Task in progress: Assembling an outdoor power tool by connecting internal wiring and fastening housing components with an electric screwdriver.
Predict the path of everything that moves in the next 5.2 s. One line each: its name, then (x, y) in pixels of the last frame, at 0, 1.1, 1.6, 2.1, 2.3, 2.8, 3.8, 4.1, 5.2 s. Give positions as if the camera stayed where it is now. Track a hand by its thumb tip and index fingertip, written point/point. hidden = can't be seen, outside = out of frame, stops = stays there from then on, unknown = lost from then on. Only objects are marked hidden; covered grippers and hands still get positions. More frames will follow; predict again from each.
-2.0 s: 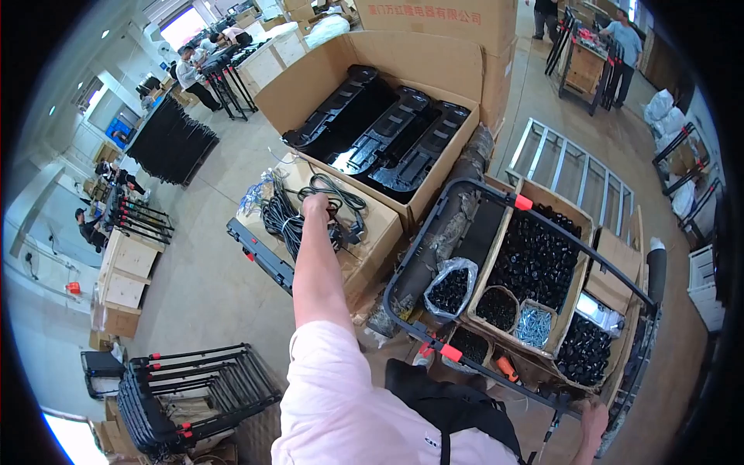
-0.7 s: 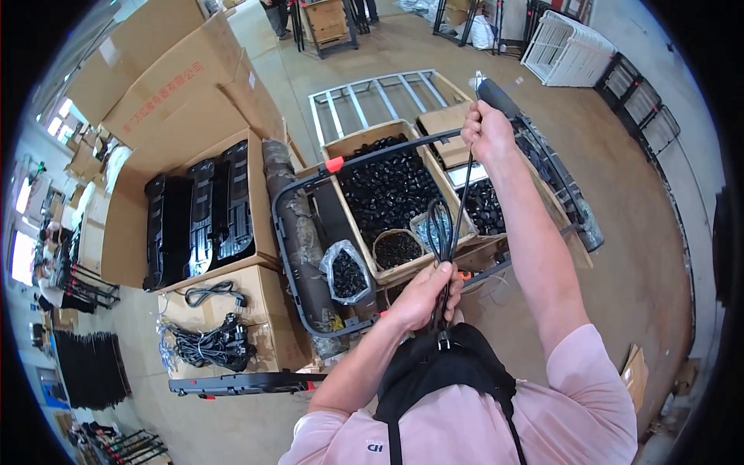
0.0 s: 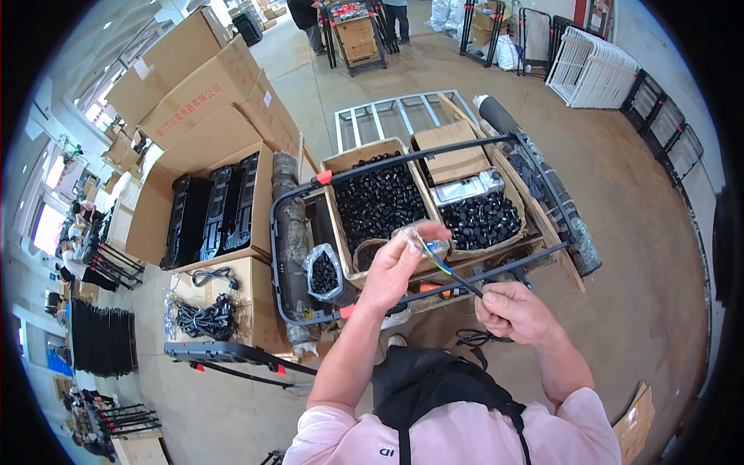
black power cord with colored wire ends: (467, 287) (387, 365) (358, 358) (346, 358) (343, 357) (341, 354) (334, 354) (335, 342) (318, 321)
left hand: (418, 241)/(434, 223) (357, 348)/(366, 350) (332, 331)/(341, 334) (326, 329)/(333, 333) (323, 330)/(330, 332) (324, 328)/(335, 331) (318, 332)/(325, 332) (342, 365)/(345, 361) (330, 358)/(340, 355)
right hand: (488, 294)/(488, 319) (400, 369)/(405, 367) (365, 365)/(372, 366) (353, 366)/(359, 366) (352, 365)/(358, 365) (349, 363)/(356, 365) (342, 359)/(346, 362) (333, 347)/(334, 352) (313, 265)/(313, 273)

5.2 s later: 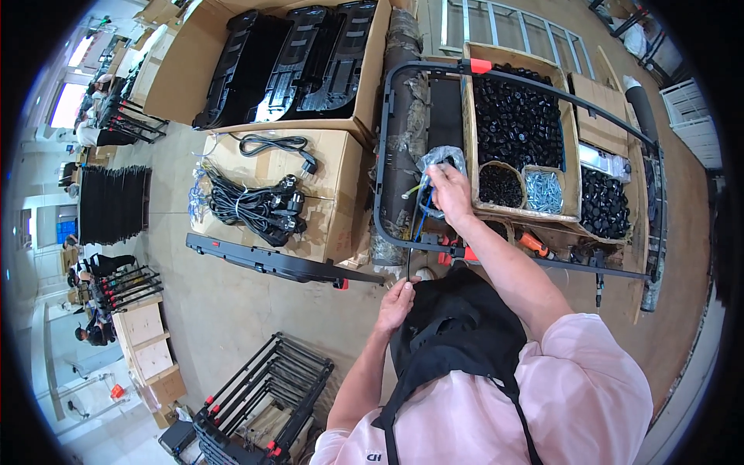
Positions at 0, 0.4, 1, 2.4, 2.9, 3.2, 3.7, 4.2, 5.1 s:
black power cord with colored wire ends: (412, 238) (411, 220) (409, 219) (416, 227) (415, 225) (418, 226) (423, 231) (422, 236) (421, 242)
small black strain relief clip: hidden hidden hidden hidden (454, 164) (453, 210) (449, 271) (422, 261) (416, 269)
left hand: (409, 285)/(419, 283) (414, 254)/(420, 257) (412, 250)/(419, 253) (419, 255)/(429, 258) (419, 254)/(425, 258) (420, 254)/(423, 259) (418, 257)/(423, 262) (419, 261)/(425, 269) (415, 275)/(424, 273)
right hand: (428, 167)/(423, 177) (415, 149)/(415, 145) (406, 206)/(412, 212) (447, 171)/(454, 164) (457, 177)/(454, 168) (462, 215)/(456, 207) (453, 271)/(450, 273) (426, 263)/(421, 263) (421, 274)/(417, 266)

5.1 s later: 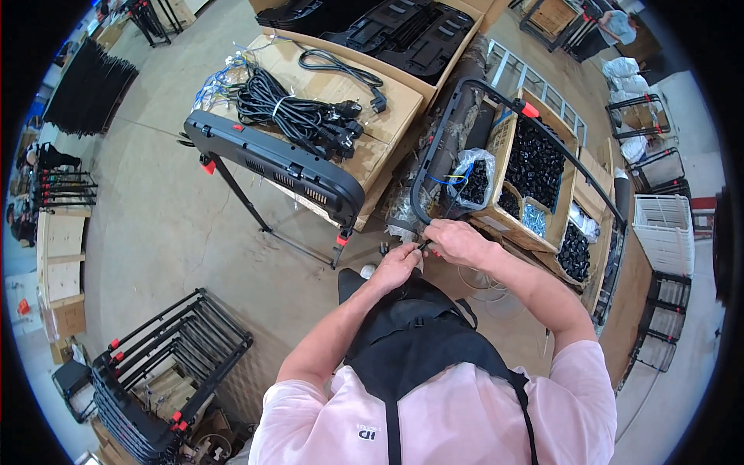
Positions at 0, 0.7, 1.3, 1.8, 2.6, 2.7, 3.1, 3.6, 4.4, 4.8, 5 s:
black power cord with colored wire ends: (437, 221) (431, 221) (440, 218) (449, 225) (459, 238) (462, 240) (467, 244) (497, 235) (481, 243) (482, 245) (481, 259)
red-handled pliers: (437, 246) (437, 246) (437, 246) (428, 269) (427, 280) (426, 280) (432, 282) (434, 274) (431, 257) (419, 259) (428, 263)
left hand: (418, 252)/(423, 254) (416, 250)/(422, 253) (408, 253)/(411, 259) (414, 258)/(420, 265) (416, 253)/(419, 262) (416, 253)/(418, 263) (413, 251)/(416, 254) (420, 216)/(410, 217) (448, 203)/(431, 201) stops
right hand: (434, 249)/(432, 240) (429, 248)/(424, 242) (428, 263)/(432, 250) (425, 256)/(431, 253) (428, 299)/(439, 272) (428, 299)/(438, 271) (432, 304)/(443, 266) (423, 301)/(440, 262) (406, 276)/(431, 245) (401, 272)/(432, 244) (406, 276)/(428, 242)

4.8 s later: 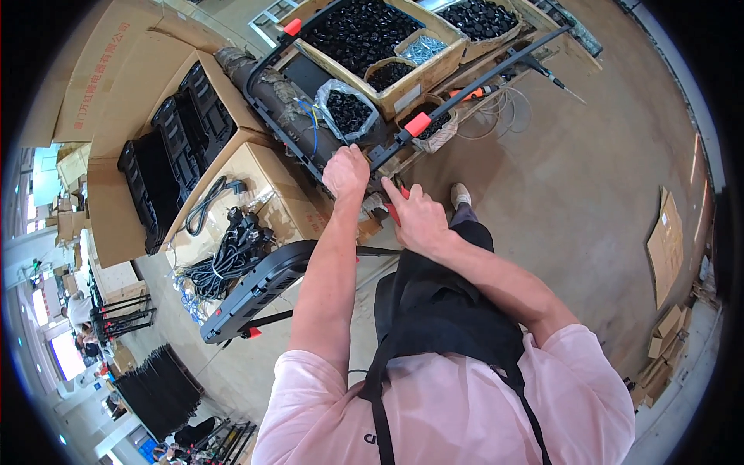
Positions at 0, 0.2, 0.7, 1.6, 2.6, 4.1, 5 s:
black power cord with colored wire ends: (363, 166) (375, 179) (382, 183) (370, 172) (400, 191) stops
red-handled pliers: (395, 205) (403, 198) (433, 194) hidden (413, 164) stops
left hand: (354, 145)/(350, 160) (354, 146)/(351, 159) (352, 148)/(352, 165) (361, 148)/(365, 154) (262, 124)/(265, 139) (341, 175)/(311, 181) (429, 133)/(435, 120)
right hand: (406, 223)/(391, 182) (410, 222)/(391, 182) (430, 207)/(427, 198) (385, 169)/(385, 176) (426, 178)/(422, 182) (335, 132)/(340, 130) (484, 140)/(484, 149)

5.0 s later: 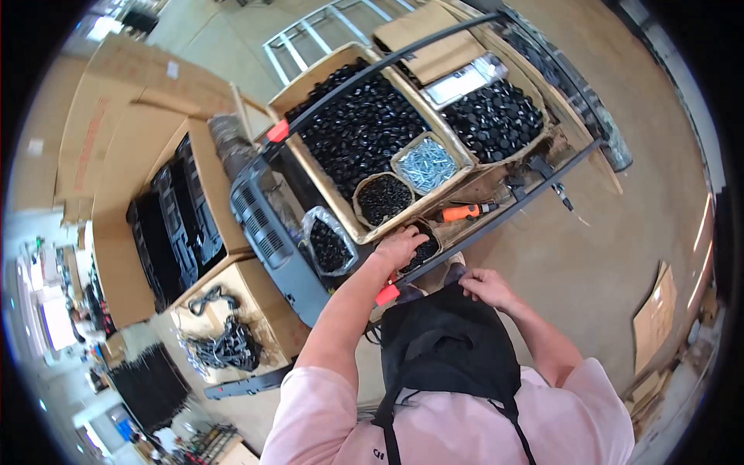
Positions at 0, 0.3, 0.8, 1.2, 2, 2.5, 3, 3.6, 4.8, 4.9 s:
orange power screwdriver: (463, 213) (463, 213) (474, 208) (502, 220) (521, 227) (451, 217) (374, 227) (296, 230) (247, 238) (247, 238)
handful of small black screws: hidden hidden (413, 250) (415, 248) (404, 247) (381, 254) (348, 255) (315, 259) hidden hidden
left hand: (414, 256)/(424, 241) (416, 266)/(422, 252) (420, 241)/(420, 245) (423, 236)/(425, 244) (412, 227)/(415, 231) (357, 238)/(375, 233) (328, 243)/(339, 236) (295, 253)/(305, 240) (292, 267)/(285, 262) (291, 267)/(285, 262)
right hand: (462, 285)/(460, 289) (458, 237)/(456, 242) (455, 206)/(456, 211) (498, 225)/(492, 215) (500, 237)/(502, 200) (433, 234)/(425, 193) (363, 244)/(353, 209) (286, 250)/(275, 216) (244, 261)/(233, 238) (244, 260)/(233, 237)

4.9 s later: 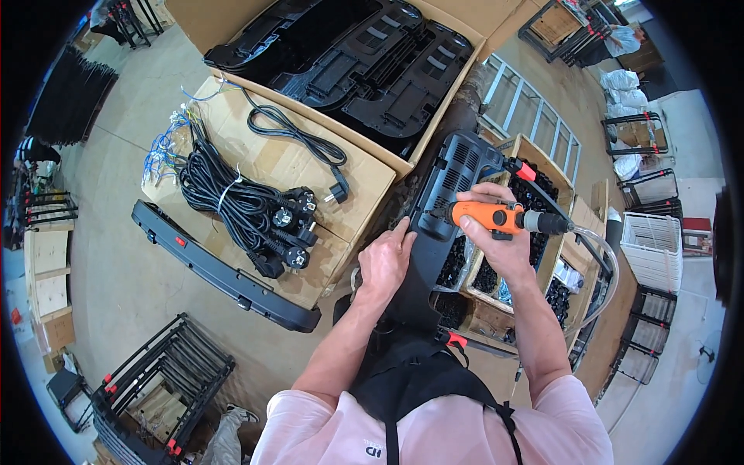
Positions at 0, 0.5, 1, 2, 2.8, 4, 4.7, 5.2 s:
orange power screwdriver: (492, 217) (489, 217) (480, 213) (502, 241) (511, 376) (465, 360) (478, 371) (468, 364)
handful of small black screws: hidden hidden hidden (426, 312) (440, 364) (419, 358) (410, 350) (409, 340)
left hand: (413, 237)/(405, 223) (411, 236)/(405, 221) (412, 235)/(406, 221) (428, 285)/(438, 291) (438, 340)/(450, 344) (422, 341)/(433, 345) (408, 327)/(420, 331) (404, 322)/(417, 321)
right hand: (464, 220)/(475, 191) (460, 221)/(472, 191) (451, 217)/(463, 189) (473, 246)/(485, 212) (492, 383)/(504, 359) (447, 361)/(452, 343) (455, 376)/(467, 351) (443, 366)/(454, 343)

